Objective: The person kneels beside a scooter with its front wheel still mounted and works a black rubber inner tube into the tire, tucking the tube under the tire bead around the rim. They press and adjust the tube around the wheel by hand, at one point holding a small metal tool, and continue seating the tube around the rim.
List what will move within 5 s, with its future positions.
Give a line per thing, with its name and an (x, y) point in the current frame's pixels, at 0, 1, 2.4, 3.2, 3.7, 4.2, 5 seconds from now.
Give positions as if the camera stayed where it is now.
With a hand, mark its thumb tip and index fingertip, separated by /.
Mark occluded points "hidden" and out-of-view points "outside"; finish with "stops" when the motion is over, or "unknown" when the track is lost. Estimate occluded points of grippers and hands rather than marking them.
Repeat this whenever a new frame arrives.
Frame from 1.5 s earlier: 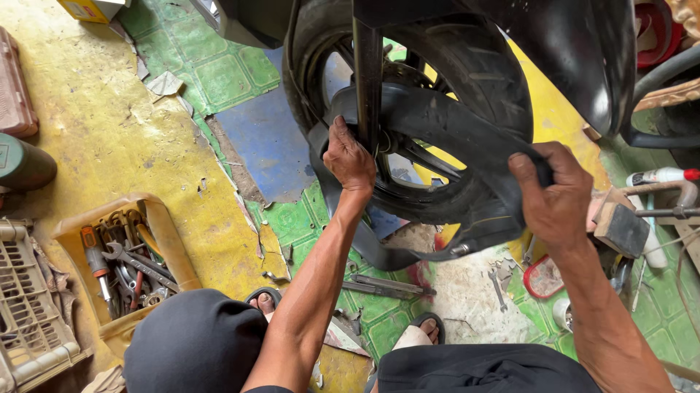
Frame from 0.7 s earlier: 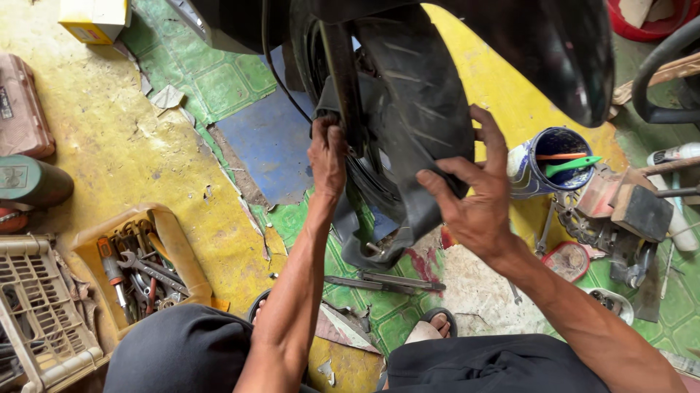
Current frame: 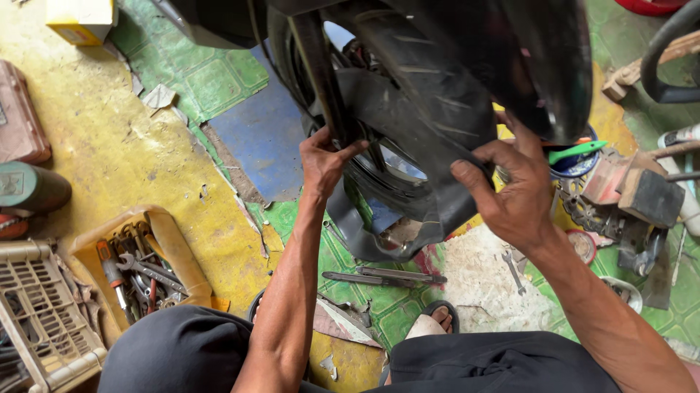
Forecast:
black rubber inner tube: (432, 164) (422, 175) (418, 205) (411, 209) stops
left hand: (365, 142)/(354, 130) (355, 142)/(337, 116) (348, 141)/(335, 131) (355, 138)/(338, 125) stops
right hand: (453, 167)/(470, 159) (445, 173)/(464, 172) (432, 160)/(478, 91) (425, 146)/(457, 84) (423, 147)/(458, 85) (414, 152)/(446, 91) (418, 147)/(451, 73)

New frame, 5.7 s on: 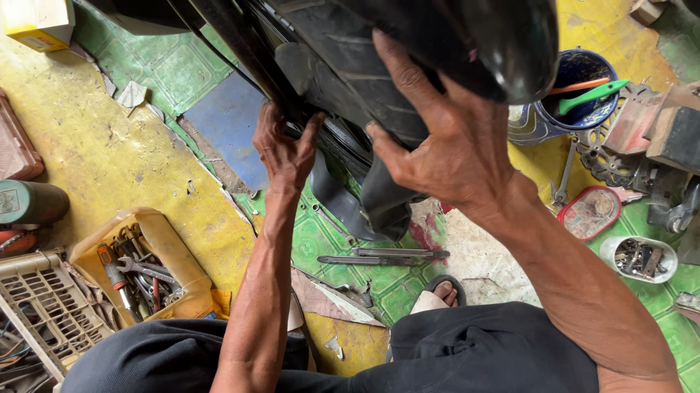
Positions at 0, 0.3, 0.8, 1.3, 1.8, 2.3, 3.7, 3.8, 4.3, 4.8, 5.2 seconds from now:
black rubber inner tube: (381, 194) (384, 193) (386, 187) (381, 181) (382, 180) (380, 171) (385, 168) (393, 172) (397, 129) (362, 86) (358, 91)
scooter front wheel with black tire: (350, 90) (351, 92) (353, 93) (354, 93) (344, 94) (349, 94) (328, 82) (327, 82) (331, 71) (339, 67) (339, 67)
left hand: (320, 113)/(298, 102) (321, 112)/(298, 100) (322, 113)/(297, 97) (319, 113)/(305, 99) (323, 111)/(306, 98) (323, 116)/(307, 98) (323, 114)/(309, 103) (326, 114)/(310, 103) (333, 114)/(306, 108) (301, 110)/(296, 113) (287, 74)/(305, 54)
right hand: (379, 130)/(380, 40) (379, 130)/(385, 56) (382, 131)/(393, 74) (373, 112)/(385, 47) (364, 109)/(383, 41) (363, 86)/(374, 23) (362, 114)/(387, 38) (378, 126)/(371, 37) (406, 153)/(414, 121) (396, 142)/(399, 81) (372, 99)/(370, 92)

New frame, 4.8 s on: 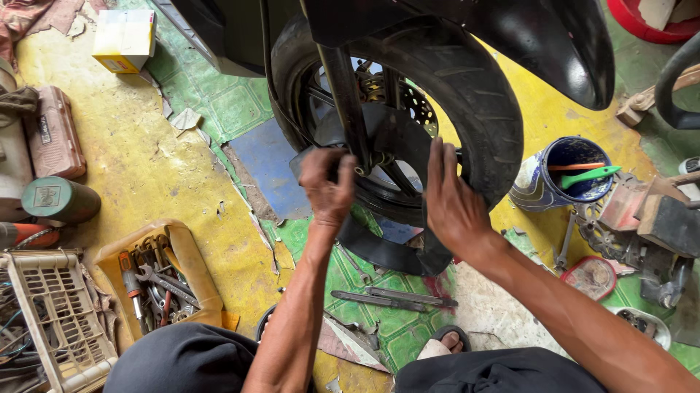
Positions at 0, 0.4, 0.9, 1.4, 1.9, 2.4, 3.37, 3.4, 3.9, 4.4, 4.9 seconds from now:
black rubber inner tube: (407, 140) (406, 143) (382, 167) (409, 141) (440, 107) (444, 125) (492, 88) (492, 88) (496, 92) (496, 180) (486, 186)
left hand: (351, 152)/(345, 154) (340, 121)/(358, 108) (283, 61)/(277, 63) (272, 54)/(270, 58) (295, 56)/(283, 58) outside outside outside outside outside/(281, 5) (341, 134)/(327, 104)
right hand: (429, 190)/(441, 140) (426, 150)/(425, 144) (405, 193)/(431, 167) (432, 145)/(435, 137) (457, 78)/(467, 75) (454, 113)/(455, 115) (534, 60)/(536, 99) (534, 61)/(535, 99) (532, 51)/(528, 53) (489, 80)/(490, 90) (495, 80)/(475, 100)

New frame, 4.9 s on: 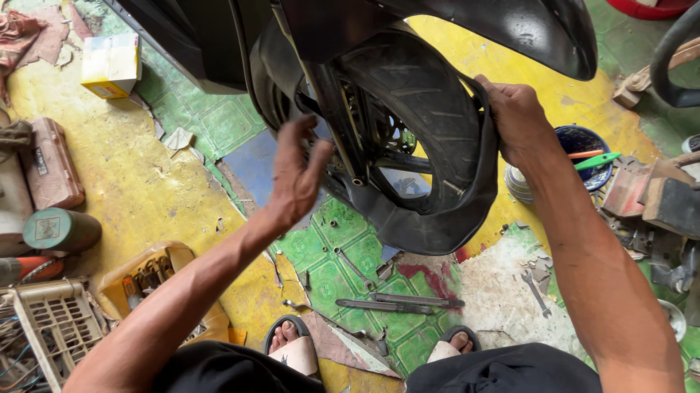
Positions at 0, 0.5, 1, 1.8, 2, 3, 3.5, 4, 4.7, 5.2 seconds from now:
black rubber inner tube: (481, 186) (454, 237) (454, 237) (454, 237) (454, 237) (454, 237) (502, 197) (493, 136) (485, 142) (475, 155)
scooter front wheel with black tire: (374, 131) (374, 131) (363, 130) (381, 123) (380, 119) (350, 120) (387, 128) (378, 126) (379, 139) (372, 143)
left hand: (328, 147)/(313, 116) (319, 131)/(331, 123) (339, 163)/(353, 167) (359, 164)/(358, 152) (367, 163)/(360, 152) (357, 161)/(355, 153) (341, 154)/(338, 148) (337, 169)/(306, 153) (319, 168)/(315, 149) (316, 170)/(311, 157)
right hand: (481, 78)/(463, 99) (455, 127)/(493, 89) (385, 189)/(387, 157) (373, 180)/(378, 163) (370, 180)/(376, 165) (377, 195)/(374, 167) (533, 124)/(520, 119) (444, 124)/(419, 130) (444, 114)/(421, 119) (437, 127)/(417, 140)

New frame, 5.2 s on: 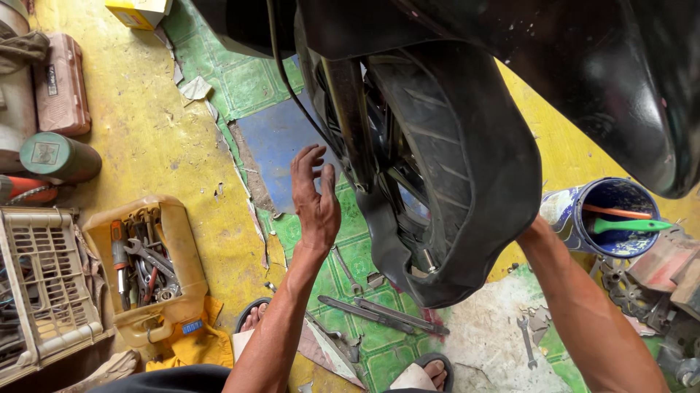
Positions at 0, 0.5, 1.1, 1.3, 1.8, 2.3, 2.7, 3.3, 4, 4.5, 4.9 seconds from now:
black rubber inner tube: (505, 186) (534, 164) (545, 147) (548, 155) (519, 181) (490, 206) (482, 220) (481, 257) (504, 275) (509, 273) (499, 276)
scooter front wheel with black tire: (396, 147) (411, 141) (417, 135) (420, 136) (403, 144) (399, 153) (399, 157) (402, 163) (416, 171) stops
left hand: (327, 164)/(326, 147) (356, 173)/(339, 137) (365, 171)/(350, 136) (361, 177)/(346, 141) (353, 181)/(342, 146) (346, 176)/(349, 151) (373, 185)/(334, 145) (365, 174)/(347, 146) (363, 177)/(347, 144) (381, 184)/(346, 153) (379, 179)/(352, 151)
right hand: (473, 149)/(446, 156) (412, 179)/(403, 192) (417, 187)/(409, 176) (420, 188)/(408, 177) (423, 188)/(406, 175) (423, 194)/(402, 178) (439, 202)/(408, 174) (511, 144)/(473, 124) (501, 178)/(463, 145) (519, 173)/(479, 139) (490, 189)/(457, 149)

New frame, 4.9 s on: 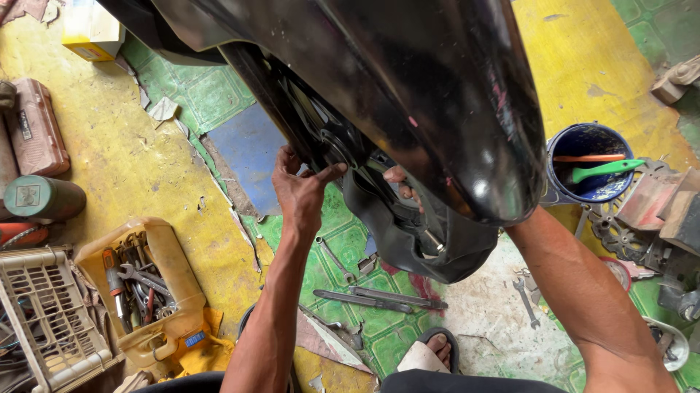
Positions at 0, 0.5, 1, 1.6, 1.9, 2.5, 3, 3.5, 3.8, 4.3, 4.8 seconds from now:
black rubber inner tube: (465, 238) (465, 231) (467, 229) (449, 240) (453, 237) (447, 234) (441, 233) (448, 226) (440, 234) (457, 212) (461, 208)
scooter front wheel with black tire: (363, 147) (362, 147) (360, 147) (357, 153) (359, 150) (352, 149) (346, 149) (348, 143) (344, 147) (356, 140) (355, 139)
left hand: (343, 165)/(313, 142) (340, 161)/(316, 140) (340, 159)/(303, 145) (332, 159)/(322, 143) (333, 158)/(322, 142) (270, 166)/(312, 173) (297, 131)/(344, 165) (318, 138)/(333, 162) (319, 136)/(329, 164) (317, 136)/(327, 164) (288, 138)/(336, 163)
right hand: (433, 152)/(401, 119) (466, 112)/(434, 91) (467, 117)/(436, 87) (420, 156)/(397, 114) (435, 132)/(406, 98) (428, 142)/(402, 105) (417, 148)/(393, 112) (400, 159)/(386, 128) (415, 147)/(405, 113) (393, 162)/(388, 147) (403, 161)/(391, 152)

